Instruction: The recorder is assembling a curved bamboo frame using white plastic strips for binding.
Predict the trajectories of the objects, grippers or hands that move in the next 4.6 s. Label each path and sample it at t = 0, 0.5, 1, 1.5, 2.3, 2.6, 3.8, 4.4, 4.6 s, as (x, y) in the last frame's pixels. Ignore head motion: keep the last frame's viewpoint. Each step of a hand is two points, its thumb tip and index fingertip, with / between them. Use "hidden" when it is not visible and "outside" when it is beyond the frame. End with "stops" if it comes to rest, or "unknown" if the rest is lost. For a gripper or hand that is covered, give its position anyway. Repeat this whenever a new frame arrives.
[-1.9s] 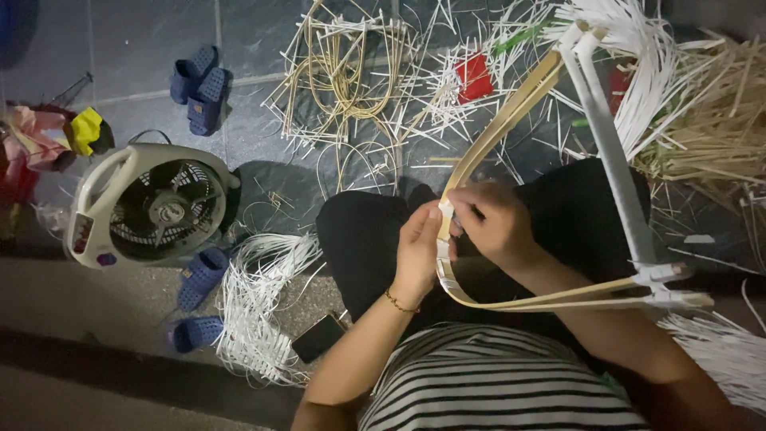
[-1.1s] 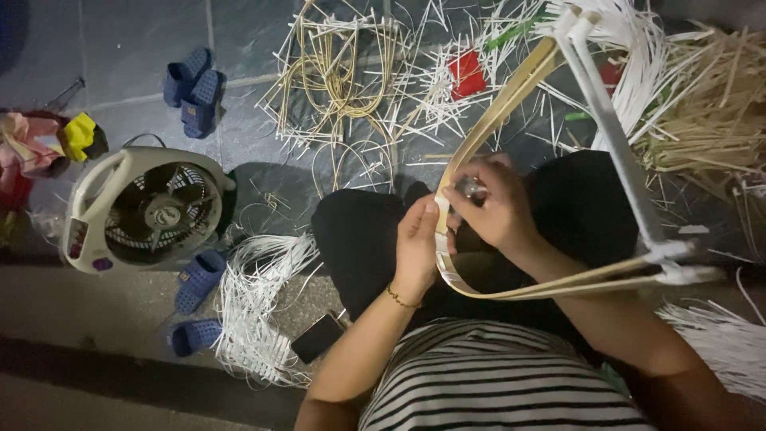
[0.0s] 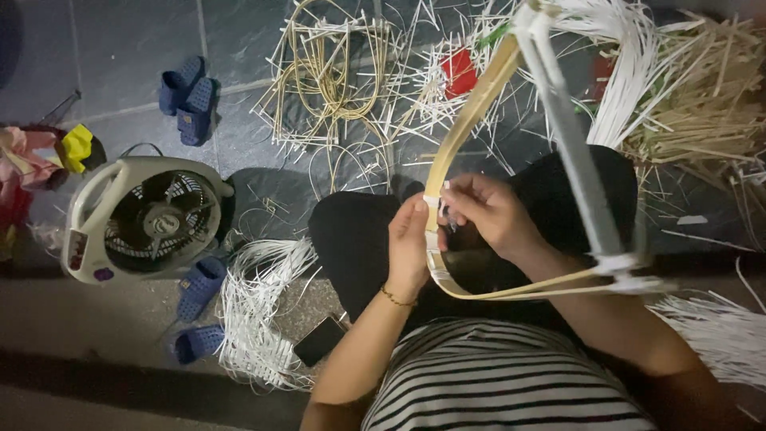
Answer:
bamboo arch frame with several white bindings: (515, 174) (519, 172) (513, 172) (529, 192) (520, 190) (494, 184) (413, 158) (323, 152) (353, 150)
green-handled scissors: hidden hidden hidden hidden (619, 374) (619, 374) (619, 374) (666, 327) (676, 318)
left hand: (422, 203)/(439, 196) (423, 203)/(440, 197) (426, 206)/(443, 203) (427, 209)/(444, 206) (420, 207)/(443, 206) (420, 205)/(442, 212) (417, 199)/(435, 200) (431, 192)/(437, 187) (454, 196)/(455, 193)
right hand: (450, 197)/(447, 201) (442, 195)/(444, 188) (442, 203)/(449, 194) (441, 204)/(453, 190) (444, 201)/(446, 191) (441, 213)/(439, 203) (450, 241)/(444, 231) (625, 268)/(622, 256) (654, 320)/(675, 296)

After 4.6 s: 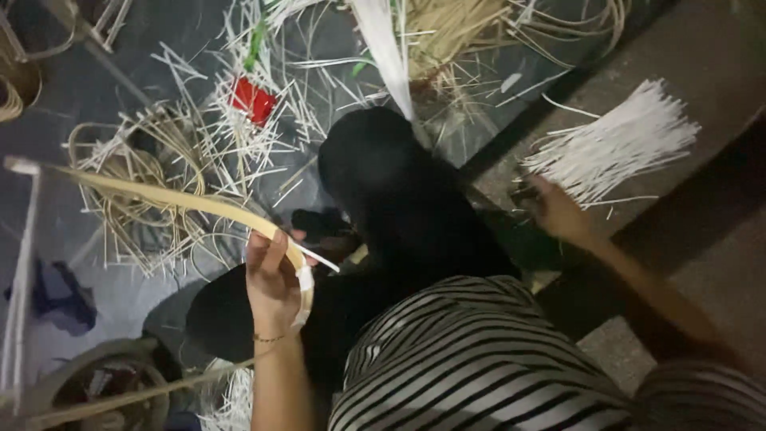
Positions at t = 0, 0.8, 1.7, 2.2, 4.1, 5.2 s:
bamboo arch frame with several white bindings: (144, 269) (205, 256) (314, 144) (314, 174) hidden hidden
pair of bamboo arches with white crossbars: (154, 288) (154, 288) (154, 288) (154, 288) (261, 251) (228, 318)
green-handled scissors: (528, 199) (516, 214) hidden hidden hidden hidden
left hand: (283, 234)/(284, 230) (301, 201)/(297, 198) (296, 207)/(284, 189) (304, 228)/(293, 219) (265, 278)/(259, 278) (250, 322)/(224, 302)
right hand: (527, 203)/(528, 175) (509, 230)/(509, 193) (487, 180)/(487, 158) (364, 189)/(351, 147) unknown

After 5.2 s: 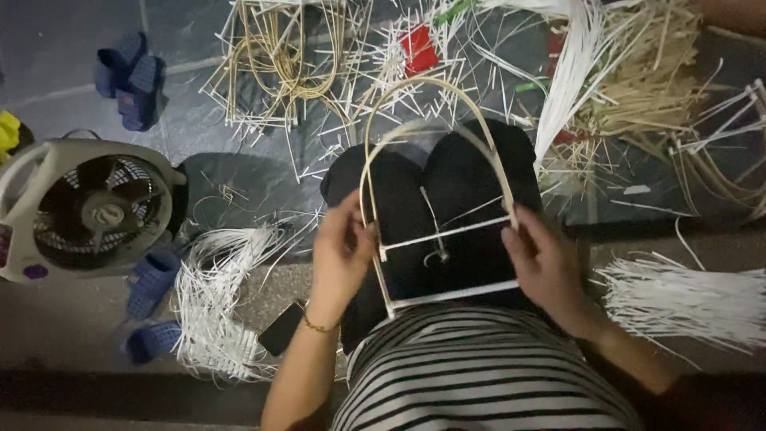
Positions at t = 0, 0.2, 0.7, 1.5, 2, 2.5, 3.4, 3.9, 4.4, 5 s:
pair of bamboo arches with white crossbars: (437, 198) (436, 191) (449, 194) (436, 196) (436, 190) (433, 191) (422, 184) (406, 193) (419, 184) (422, 215)
left hand: (368, 220)/(358, 191) (383, 205)/(368, 179) (374, 230)/(369, 209) (374, 230)/(368, 207) (373, 230)/(370, 206) (372, 230)/(371, 207) (359, 227)/(356, 208) (352, 232)/(351, 215) (361, 209)/(357, 188) (392, 226)/(383, 196)
right hand: (501, 235)/(506, 211) (494, 223)/(497, 196) (516, 205)/(518, 175) (495, 214)/(501, 181) (496, 214)/(501, 176) (493, 216)/(500, 175) (482, 219)/(481, 200) (465, 239)/(465, 216) (475, 199)/(477, 185) (460, 227)/(467, 190)

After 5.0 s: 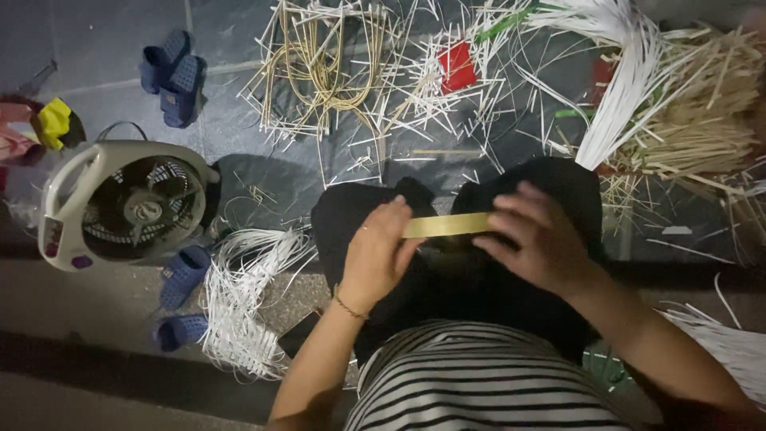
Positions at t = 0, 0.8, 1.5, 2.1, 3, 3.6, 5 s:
pair of bamboo arches with white crossbars: (446, 227) (437, 227) (448, 240) (437, 275) (455, 205) (457, 220) (452, 219)
white plastic binding strip: hidden hidden (560, 84) (540, 93) (473, 121) (466, 129) (453, 156)
left hand: (414, 239)/(406, 209) (417, 250)/(416, 217) (405, 269)/(404, 250) (390, 296)/(389, 275) (427, 217)/(427, 193) (428, 225)/(428, 202) (428, 230)/(425, 207)
right hand: (485, 243)/(493, 207) (464, 235)/(466, 224) (586, 105)/(587, 106) (546, 134)/(556, 130) (493, 96)/(487, 91) (526, 72)/(516, 63) (456, 163)/(445, 167)

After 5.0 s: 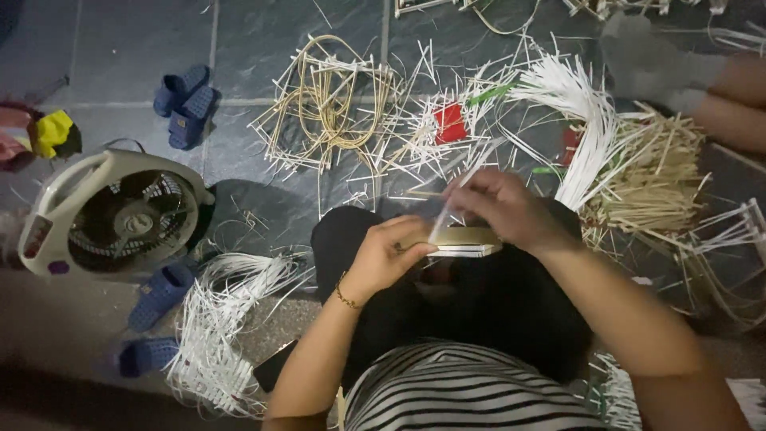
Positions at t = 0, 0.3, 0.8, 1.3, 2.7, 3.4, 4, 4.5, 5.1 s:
pair of bamboo arches with white crossbars: (455, 242) (457, 240) (456, 242) (447, 243) (440, 243) (451, 253) (451, 254) (446, 258) (455, 254)
white plastic binding strip: (460, 186) (510, 184) (491, 305) (468, 298) (436, 242) (438, 233) (468, 203) (476, 269) (493, 202)
left hand: (432, 251)/(431, 229) (429, 252)/(430, 228) (428, 256)/(426, 232) (424, 256)/(424, 229) (430, 255)/(437, 235) (433, 271)/(434, 243) (432, 266)/(438, 245) (435, 274)/(436, 252) (440, 268)/(447, 245)
right hand: (462, 192)/(452, 195) (532, 180)/(527, 183) (468, 290)/(461, 281) (444, 282)/(446, 282) (444, 270)/(439, 267) (436, 214)/(444, 216) (496, 193)/(509, 200) (447, 265)/(447, 258) (527, 154)/(531, 161)

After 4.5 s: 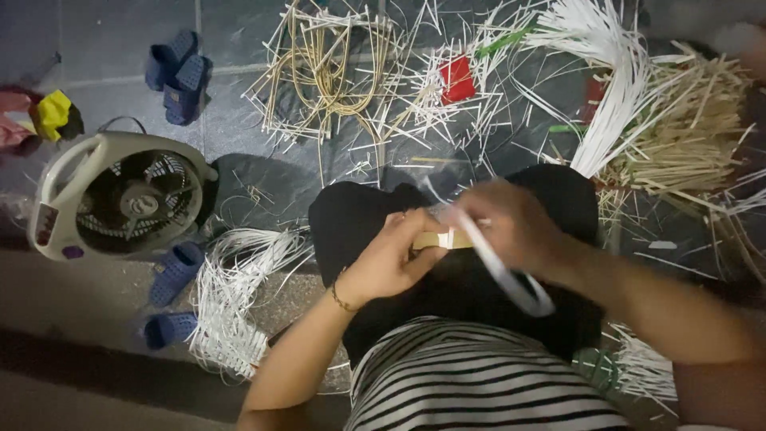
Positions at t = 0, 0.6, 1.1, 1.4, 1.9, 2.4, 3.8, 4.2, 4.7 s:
white plastic binding strip: (485, 251) (506, 174) (455, 250) (478, 250) (466, 178) (445, 237) (452, 214) (457, 287) (356, 232)
left hand: (441, 257)/(442, 234) (445, 251)/(452, 228) (447, 250)/(449, 233) (445, 256)/(444, 235) (443, 257)/(452, 231) (445, 247)/(454, 229) (445, 246)/(454, 223) (443, 250)/(450, 229) (429, 254)/(426, 231)
right hand: (453, 248)/(453, 241) (544, 119)/(548, 126) (507, 250)/(506, 250) (457, 241)/(455, 233) (482, 138)/(486, 145) (460, 267)/(449, 266) (504, 215)/(502, 211) (463, 283)/(453, 274) (400, 205)/(407, 202)

